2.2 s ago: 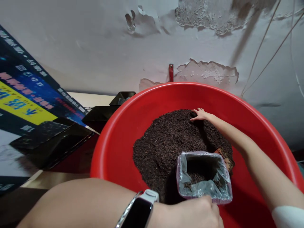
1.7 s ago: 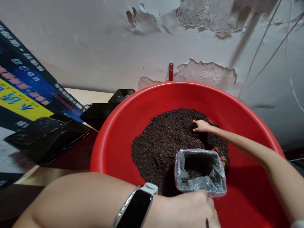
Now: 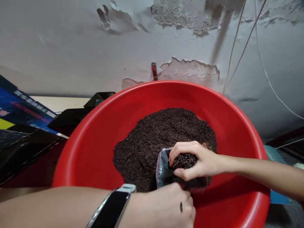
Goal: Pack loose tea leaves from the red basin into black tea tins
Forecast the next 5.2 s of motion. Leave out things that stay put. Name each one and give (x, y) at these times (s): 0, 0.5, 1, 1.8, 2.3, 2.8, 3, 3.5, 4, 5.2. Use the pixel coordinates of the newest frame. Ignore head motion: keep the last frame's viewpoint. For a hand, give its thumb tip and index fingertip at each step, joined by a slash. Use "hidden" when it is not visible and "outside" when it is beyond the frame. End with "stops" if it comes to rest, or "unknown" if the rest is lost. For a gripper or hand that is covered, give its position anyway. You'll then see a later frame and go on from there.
handful of dark tea leaves: hidden hidden hidden hidden hidden hidden hidden (182, 137) (181, 146) (183, 144)
left hand: (180, 211)/(181, 213) (181, 213)/(181, 214) (181, 212)/(182, 213) (182, 213)/(182, 215) (183, 213)/(182, 213) (184, 213)/(183, 214) (183, 215)/(182, 215) (182, 212)/(180, 217) (182, 211)/(180, 218) (191, 217)/(187, 216)
right hand: (177, 176)/(173, 169) (175, 175)/(172, 169) (178, 169)/(177, 167) (188, 152)/(185, 138) (189, 153)/(185, 137) (188, 154)/(183, 142) (183, 147)/(181, 138) (176, 147)/(173, 137) (175, 160)/(172, 149) (175, 156)/(177, 150)

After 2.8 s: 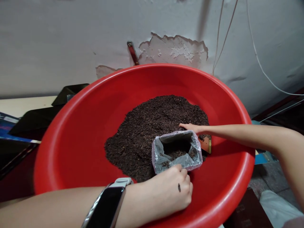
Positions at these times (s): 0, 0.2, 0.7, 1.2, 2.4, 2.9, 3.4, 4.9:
handful of dark tea leaves: hidden hidden (173, 122) (173, 131) (174, 129) (172, 133) hidden hidden
left hand: (183, 188)/(182, 188) (182, 189)/(182, 189) (181, 187)/(180, 192) (181, 186)/(180, 192) (189, 190)/(186, 190) (189, 188)/(186, 188) (188, 188)/(185, 188) (187, 195)/(185, 198)
right hand: (183, 138)/(177, 129) (177, 133)/(174, 125) (167, 133)/(164, 124) (168, 145)/(164, 135) (167, 141)/(168, 135) (169, 145)/(169, 141) (166, 140)/(179, 156) unknown

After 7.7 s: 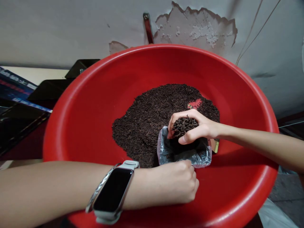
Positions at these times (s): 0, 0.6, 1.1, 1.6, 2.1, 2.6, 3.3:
tea tin with clear plastic liner: (184, 149) (184, 149) (184, 149) (184, 149) (185, 149) (183, 150) (189, 154)
left hand: (188, 183)/(185, 183) (187, 183)/(185, 184) (187, 183)/(185, 184) (187, 183)/(185, 183) (188, 183)/(185, 184) (184, 180)/(182, 184) (190, 138)/(189, 132)
right hand: (180, 144)/(176, 136) (179, 146)/(179, 142) (176, 139)/(180, 143) (178, 139)/(172, 143) (173, 140)/(175, 146) (176, 168)/(171, 156) (189, 89)/(180, 97)

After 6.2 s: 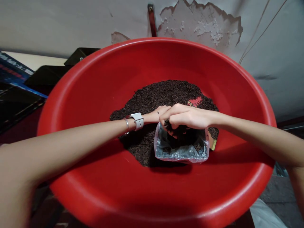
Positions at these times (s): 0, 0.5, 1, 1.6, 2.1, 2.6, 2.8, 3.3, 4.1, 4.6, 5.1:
right hand: (169, 124)/(174, 131) (178, 142)/(171, 148) (170, 100)/(172, 110) (187, 66)/(186, 73) (188, 67)/(186, 74) (185, 68)/(185, 75) (183, 67)/(184, 76) (185, 71)/(184, 78) (182, 76)/(179, 82) (177, 98)/(178, 102) unknown

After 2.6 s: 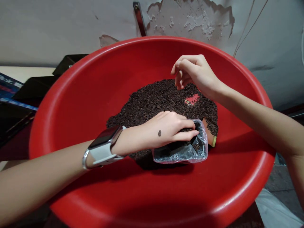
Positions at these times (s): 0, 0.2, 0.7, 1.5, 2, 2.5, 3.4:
left hand: (197, 134)/(192, 134) (197, 135)/(192, 134) (197, 136)/(193, 134) (198, 137)/(193, 135) (181, 94)/(183, 94) (162, 111)/(153, 104) (169, 107)/(166, 105)
right hand: (176, 66)/(176, 74) (173, 65)/(176, 75) (176, 70)/(176, 77) (173, 75)/(171, 82) (173, 98)/(174, 102) unknown

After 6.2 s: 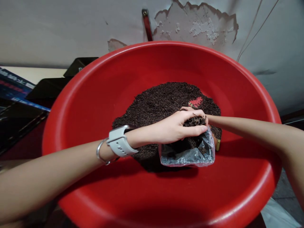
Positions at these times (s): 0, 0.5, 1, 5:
handful of dark tea leaves: (195, 122) (197, 128) (198, 132) hidden
left hand: (209, 128)/(207, 130) (205, 135)/(209, 136) (206, 140)/(211, 139) (190, 129)/(190, 125)

